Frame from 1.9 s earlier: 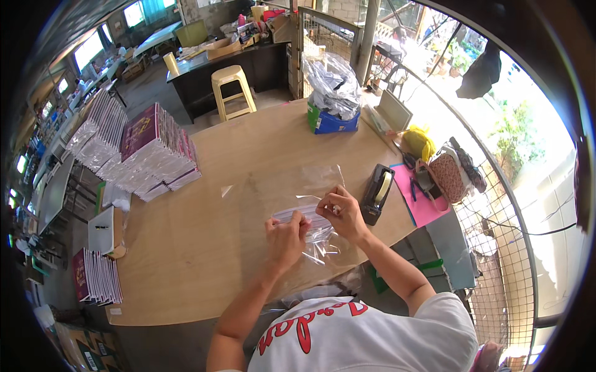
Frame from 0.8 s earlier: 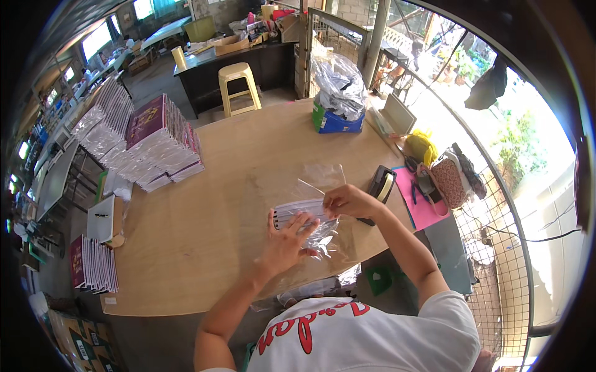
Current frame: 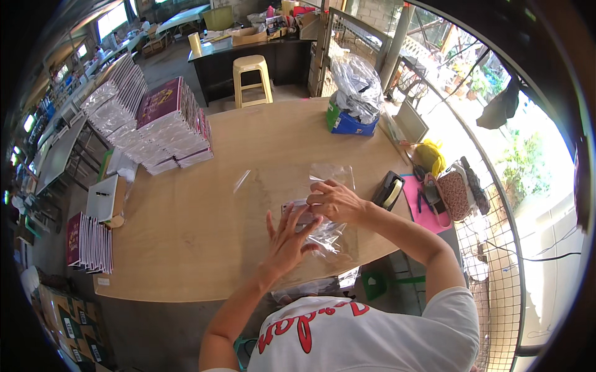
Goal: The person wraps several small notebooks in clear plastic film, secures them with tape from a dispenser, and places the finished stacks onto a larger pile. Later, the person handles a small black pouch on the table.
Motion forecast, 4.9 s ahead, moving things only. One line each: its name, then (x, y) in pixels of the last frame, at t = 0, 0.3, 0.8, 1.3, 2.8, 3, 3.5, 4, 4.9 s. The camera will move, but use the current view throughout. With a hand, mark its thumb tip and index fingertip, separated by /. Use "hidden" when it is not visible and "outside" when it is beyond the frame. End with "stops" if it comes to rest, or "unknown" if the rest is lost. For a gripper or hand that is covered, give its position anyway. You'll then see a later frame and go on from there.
left hand: (317, 249)/(322, 220) (316, 252)/(320, 221) (310, 256)/(319, 226) (316, 217)/(309, 208) (291, 227)/(303, 214) (294, 244)/(309, 219) (290, 257)/(312, 231) (299, 251)/(314, 225) (295, 251)/(315, 220)
right hand: (320, 217)/(311, 211) (332, 220)/(323, 208) (344, 209)/(341, 202) (321, 199)/(316, 190) (341, 215)/(322, 201) (327, 211)/(321, 204) (313, 214)/(301, 178) (390, 206)/(389, 211) (375, 234)/(372, 237)

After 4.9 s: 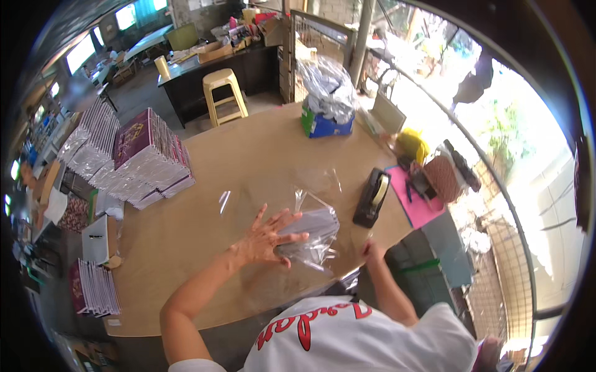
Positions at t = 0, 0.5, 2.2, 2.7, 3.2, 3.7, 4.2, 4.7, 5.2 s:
left hand: (291, 267)/(305, 234) (290, 275)/(307, 242) (300, 234)/(292, 228) (297, 231)/(287, 217) (292, 230)/(291, 219) (308, 242)/(305, 213) (307, 242)/(306, 212) (318, 235)/(305, 207) (300, 259)/(270, 224)
right hand: (369, 232)/(367, 236) (291, 228)/(301, 221) (317, 227)/(322, 221) (318, 223)/(309, 201) (317, 253)/(311, 248) (378, 205)/(379, 208) (351, 228)/(345, 231) (306, 253)/(312, 260) (314, 250)/(320, 219)

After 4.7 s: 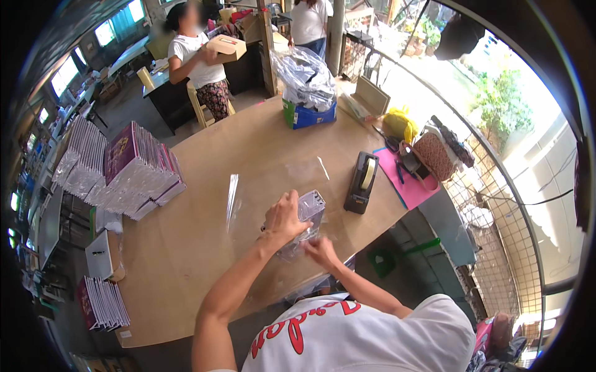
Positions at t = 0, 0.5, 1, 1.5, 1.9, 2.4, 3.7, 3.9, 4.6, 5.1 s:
stack of purple spiral notebooks in clear plastic film: (303, 219) (295, 230) (288, 234) (283, 235) (283, 232) (284, 231) (283, 231) (284, 230) (276, 228) (285, 229)
left hand: (309, 227)/(294, 200) (293, 252)/(261, 219) (271, 255)/(230, 219) (288, 246)/(248, 243) (292, 248)/(255, 240) (302, 252)/(264, 239) (294, 272)/(274, 237) (284, 274)/(279, 233) (277, 280)/(293, 238) (284, 265)/(289, 237)
right hand: (301, 245)/(308, 252) (308, 242)/(312, 211) (333, 226)/(335, 190) (314, 239)/(312, 210) (318, 230)/(318, 223) (311, 201)/(301, 179) (313, 200)/(302, 183) (325, 212)/(316, 208) (286, 228)/(274, 216) (290, 211)/(287, 178)

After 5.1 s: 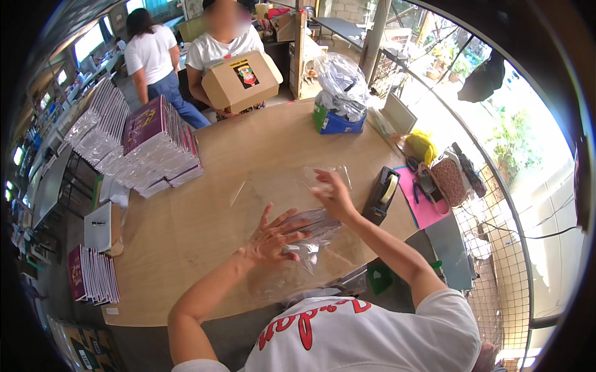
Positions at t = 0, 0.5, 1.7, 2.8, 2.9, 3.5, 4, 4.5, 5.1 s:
stack of purple spiral notebooks in clear plastic film: (308, 229) (320, 226) (312, 229) (313, 240) (311, 235) (308, 231) (312, 228) (312, 226) (324, 219)
left hand: (302, 265)/(309, 237) (301, 265)/(307, 236) (296, 272)/(309, 237) (300, 253)/(281, 211) (306, 246)/(292, 212) (297, 224)/(287, 226) (296, 221)/(293, 214) (287, 225)/(291, 217) (308, 235)/(308, 209)
right hand: (312, 212)/(314, 179) (386, 205)/(386, 210) (348, 212)/(350, 222) (334, 230)/(332, 211) (330, 227)/(332, 204) (316, 221)/(323, 213) (316, 215)/(309, 206) (319, 243)/(314, 238) (385, 204)/(384, 209)

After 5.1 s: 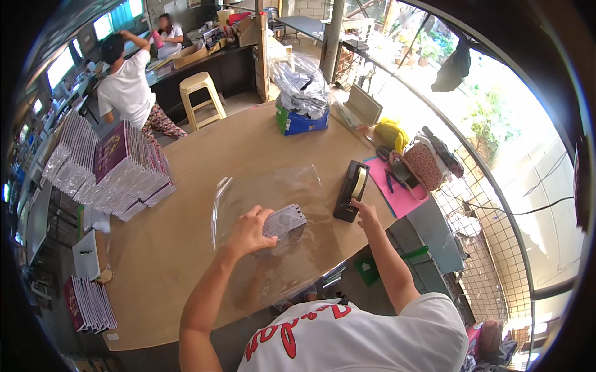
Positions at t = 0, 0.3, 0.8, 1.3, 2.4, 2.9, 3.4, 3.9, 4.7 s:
stack of purple spiral notebooks in clear plastic film: (281, 224) (278, 224) (293, 222) (237, 225) (106, 139) (111, 136) stops
black tape dispenser: (351, 191) (351, 191) (351, 191) (351, 191) (351, 191) (351, 191) (352, 190) (300, 206) (298, 209)
left hand: (275, 240)/(272, 214) (273, 238)/(269, 213) (291, 239)/(282, 211) (279, 284)/(261, 258) (94, 183)/(115, 180) (218, 228)/(204, 215) (276, 276)/(254, 240) (249, 321)/(243, 315) (254, 356)/(247, 352)
right hand: (355, 198)/(356, 202) (342, 214)/(339, 218) (295, 235)/(297, 242) (282, 213)/(273, 199) (113, 124)/(113, 129) (248, 215)/(255, 193) (344, 213)/(364, 206) (323, 242)/(322, 225) (257, 344)/(254, 339)

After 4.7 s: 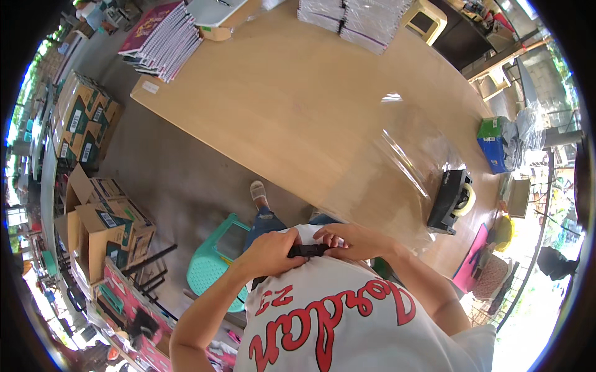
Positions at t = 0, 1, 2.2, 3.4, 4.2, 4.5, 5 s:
left hand: (302, 259)/(296, 245) (181, 118)/(180, 134) (347, 14)/(340, 21) (360, 77)/(359, 76) (363, 146)/(365, 141) (276, 126)/(215, 115) (268, 14)/(250, 9)
right hand: (326, 254)/(322, 244) (320, 275)/(323, 270) (311, 194)/(329, 193) (326, 138)/(318, 127) (376, 78)/(367, 57) (401, 95)/(399, 81) (388, 117)/(385, 111)

